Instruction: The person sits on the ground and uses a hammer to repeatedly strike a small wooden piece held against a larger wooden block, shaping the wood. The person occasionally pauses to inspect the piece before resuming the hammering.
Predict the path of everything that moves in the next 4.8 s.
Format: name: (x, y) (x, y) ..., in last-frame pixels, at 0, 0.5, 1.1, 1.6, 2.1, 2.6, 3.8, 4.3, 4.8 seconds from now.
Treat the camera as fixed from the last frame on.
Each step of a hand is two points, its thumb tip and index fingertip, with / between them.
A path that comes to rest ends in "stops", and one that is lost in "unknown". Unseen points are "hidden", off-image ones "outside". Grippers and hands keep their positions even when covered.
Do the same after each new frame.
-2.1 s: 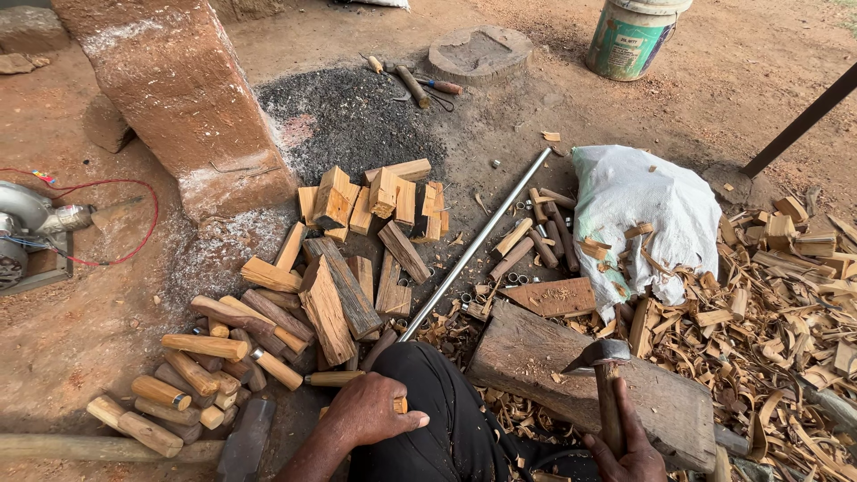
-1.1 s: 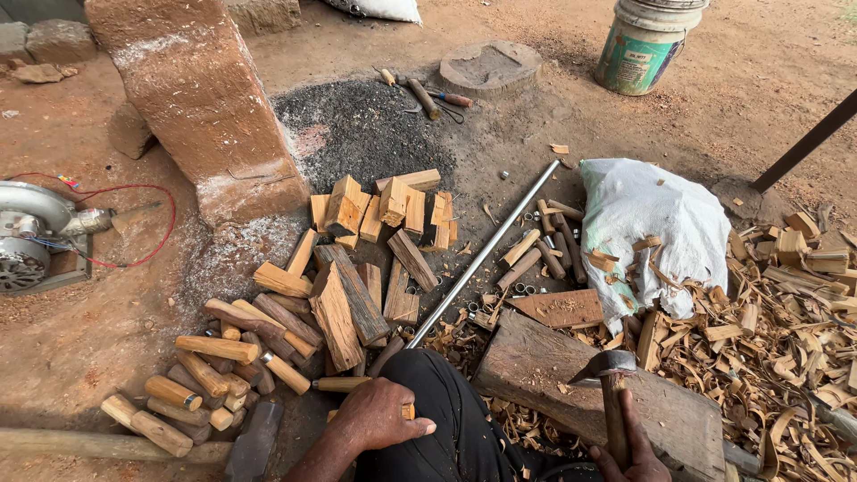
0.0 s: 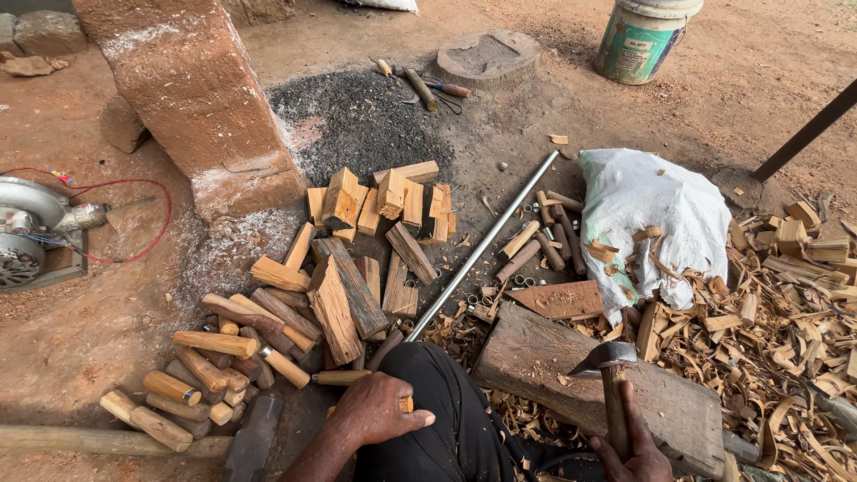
wooden-handled adze hammer: (612, 380) (615, 403) (605, 410) (604, 407) (604, 403) (605, 415) (651, 371) (643, 349) (652, 351)
small wooden piece: (392, 406) (392, 427) (380, 437) (370, 431) (374, 429) (367, 442) (559, 309) (520, 229) (534, 242)
left hand: (429, 423)/(391, 419) (429, 446)/(388, 442) (417, 457)/(378, 453) (411, 452)/(371, 448) (411, 449)/(370, 444) (407, 465)/(366, 461) (592, 257)/(585, 291) (479, 173)/(516, 205) (505, 181)/(539, 212)
right hand: (592, 433)/(629, 379) (592, 457)/(628, 407) (586, 468)/(621, 413) (582, 465)/(620, 411) (580, 457)/(618, 403) (583, 475)/(620, 418) (627, 440)/(670, 373) (622, 409)/(667, 357) (628, 416)/(676, 357)

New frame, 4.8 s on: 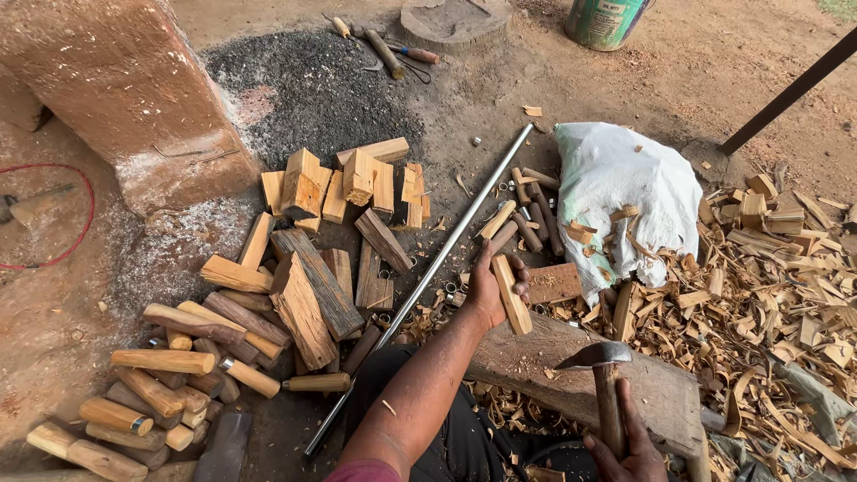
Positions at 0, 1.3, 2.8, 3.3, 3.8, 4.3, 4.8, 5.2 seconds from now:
wooden-handled adze hammer: (605, 380) (587, 330) (578, 278) (575, 291) (554, 295) (567, 307) (527, 318) (529, 317)
small wooden piece: (510, 293) (527, 268) (503, 274) (499, 282) (496, 287) (496, 292) (490, 283) (498, 288)
left hand: (483, 238)/(514, 265) (531, 229)/(545, 254) (517, 250)/(515, 263) (514, 256)/(512, 271) (510, 259)/(508, 273) (512, 263)/(510, 278) (507, 254)/(502, 264) (508, 262)/(511, 276)
right hand: (587, 436)/(624, 384) (573, 371)/(603, 322) (553, 314)/(586, 261) (551, 329)/(589, 281) (533, 326)/(559, 274) (536, 336)/(559, 281) (521, 359)/(537, 312) (526, 363)/(536, 310)

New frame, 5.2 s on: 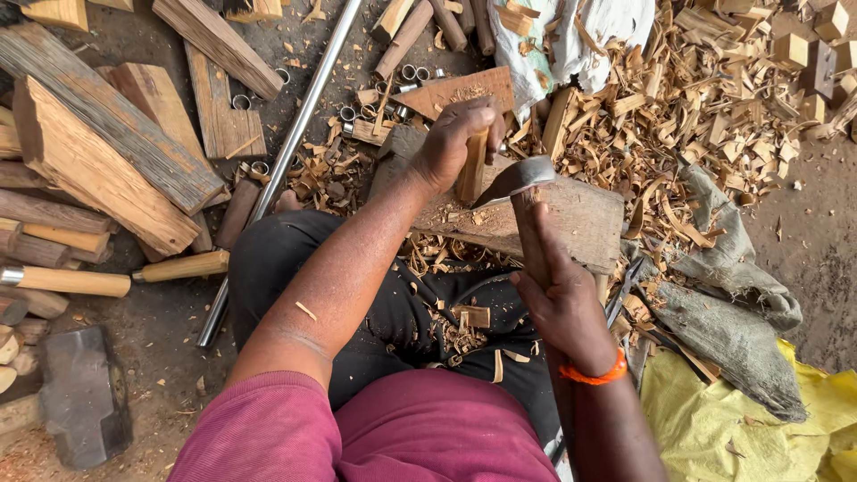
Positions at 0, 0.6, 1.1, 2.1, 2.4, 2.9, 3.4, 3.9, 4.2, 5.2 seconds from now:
wooden-handled adze hammer: (528, 216) (551, 186) (524, 202) (533, 208) (623, 226) (611, 231) (670, 233) (642, 230) (549, 214) (586, 213)
small wooden piece: (473, 161) (481, 146) (483, 146) (491, 156) (483, 161) (484, 157) (479, 159) (483, 161) (484, 167) (510, 132)
left hand: (492, 113)/(493, 137) (499, 107)/(496, 130) (506, 98)/(500, 119) (509, 110)/(502, 136) (503, 116)/(494, 140) (499, 108)/(493, 129) (503, 103)/(498, 138) (507, 111)/(502, 136) (509, 117)/(501, 142) (525, 62)/(539, 107)
right hand: (520, 281)/(545, 209) (530, 245)/(566, 161) (518, 262)/(540, 184) (521, 262)/(552, 180) (585, 276)/(657, 199) (571, 273)/(630, 193) (601, 283)/(704, 185) (598, 281)/(685, 205) (536, 277)/(564, 203) (571, 263)/(609, 200)

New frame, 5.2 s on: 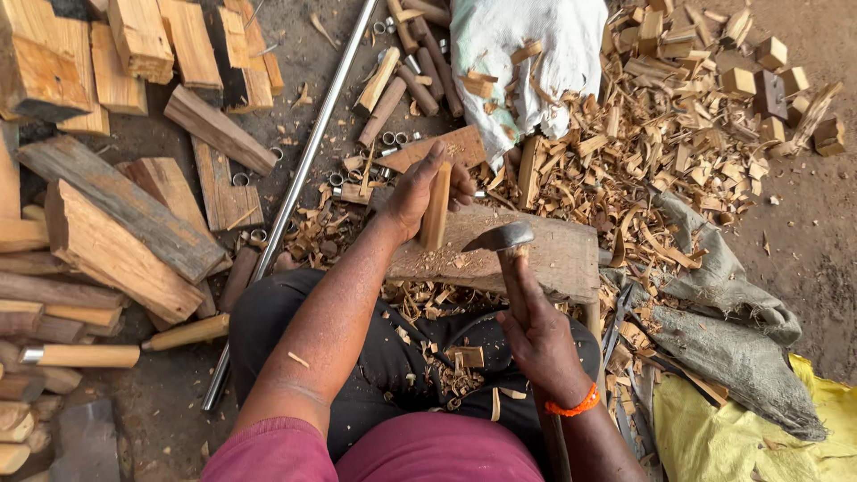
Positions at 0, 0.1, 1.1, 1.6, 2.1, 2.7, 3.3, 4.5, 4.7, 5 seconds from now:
wooden-handled adze hammer: (514, 269) (517, 270) (542, 258) (542, 258) (503, 240) (491, 212) (460, 205) (546, 191) (475, 185) (527, 186)
small wooden piece: (437, 204) (441, 204) (469, 216) (433, 179) (428, 170) (428, 171) (429, 168) (431, 173) stops
left hand: (436, 148)/(462, 179) (431, 150)/(465, 181) (501, 193)/(502, 197) (432, 118)/(454, 148) (437, 130)/(438, 134) (432, 125)/(440, 152) (438, 134)/(437, 144) (444, 133)/(436, 146) stops
right hand: (505, 318)/(527, 257) (505, 320)/(529, 257) (669, 445)/(756, 437) (590, 410)/(665, 442) (502, 308)/(531, 256) (490, 276)/(508, 204) (471, 266)/(480, 186) (517, 264)/(561, 184) (476, 258)/(489, 175) (508, 254)/(539, 173)

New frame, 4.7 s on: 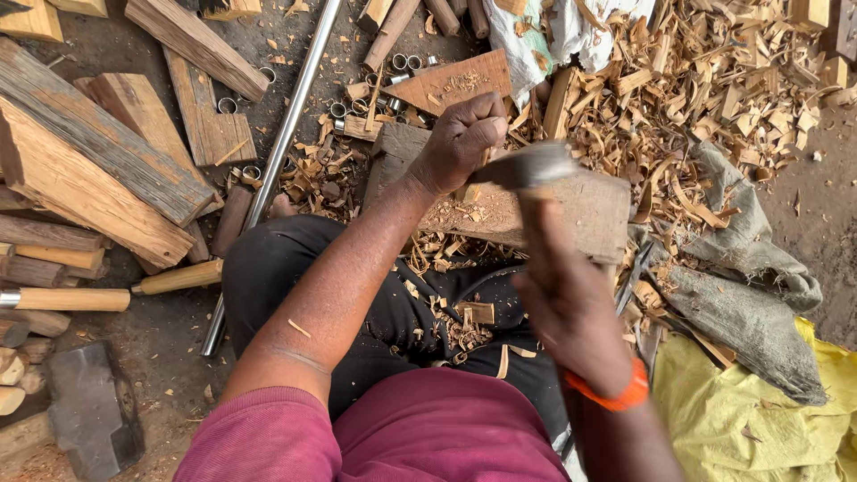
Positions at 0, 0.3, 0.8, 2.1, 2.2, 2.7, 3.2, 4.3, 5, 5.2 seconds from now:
wooden-handled adze hammer: (538, 214) (604, 225) (676, 237) (658, 240) (663, 252) (634, 245) (589, 237) (551, 241) (605, 271) (525, 257)
small wooden piece: (471, 169) (473, 169) (480, 171) (483, 183) (484, 182) (483, 185) stops
left hand: (497, 124)/(484, 138) (496, 119)/(486, 134) (503, 125)/(491, 140) (508, 143)/(496, 158) (507, 140)/(495, 156) (510, 140)/(498, 155) (507, 138)/(495, 155) (505, 142)/(495, 159) stops
right hand: (525, 287)/(559, 207) (564, 290)/(622, 211) (595, 290)/(693, 203) (600, 307)/(683, 219) (595, 305)/(676, 219) (574, 302)/(650, 219) (567, 302)/(627, 220) (538, 305)/(572, 222) (564, 324)/(617, 254) (522, 315)/(543, 239)

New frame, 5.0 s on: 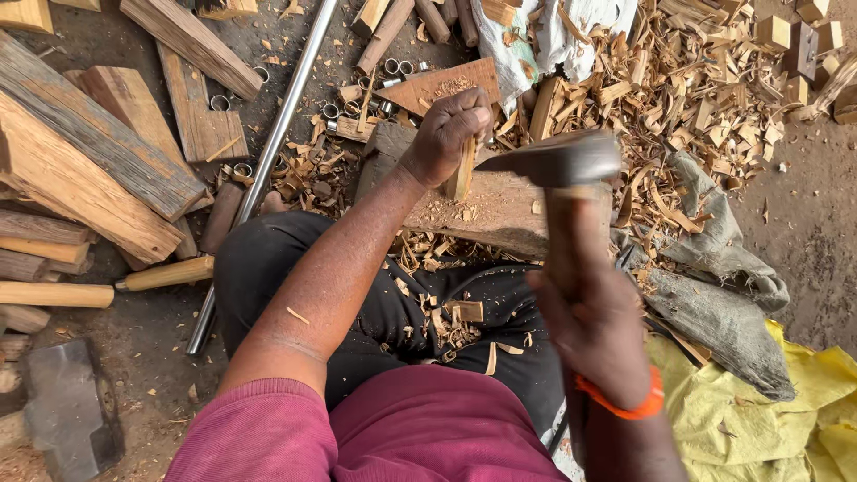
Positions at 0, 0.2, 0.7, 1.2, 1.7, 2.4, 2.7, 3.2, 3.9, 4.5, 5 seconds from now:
wooden-handled adze hammer: (568, 218) (499, 215) (508, 212) (509, 211) (529, 224) (566, 177) (666, 203) (615, 204) (540, 192) (535, 208) (541, 205)
small wooden piece: (462, 163) (462, 166) (456, 165) (447, 160) (455, 144) (475, 160) (477, 159) (478, 159) (479, 152) (475, 157) (473, 156)
left hand: (480, 115)/(471, 131) (479, 115)/(472, 132) (468, 114)/(463, 131) (466, 95)/(465, 127) (459, 75)/(465, 109) (500, 115)/(492, 131) (499, 122)/(493, 137) (499, 119)/(491, 134) (497, 113)/(490, 130) (487, 111)/(483, 130) (488, 112)/(483, 131)
right hand: (534, 276)/(578, 201) (496, 275)/(515, 198) (501, 278)/(518, 198) (498, 274)/(521, 197) (512, 278)/(546, 217) (552, 244)/(607, 140) (602, 262)/(688, 157) (581, 267)/(644, 184) (537, 252)/(574, 168) (523, 267)/(553, 186) (529, 268)/(561, 186)

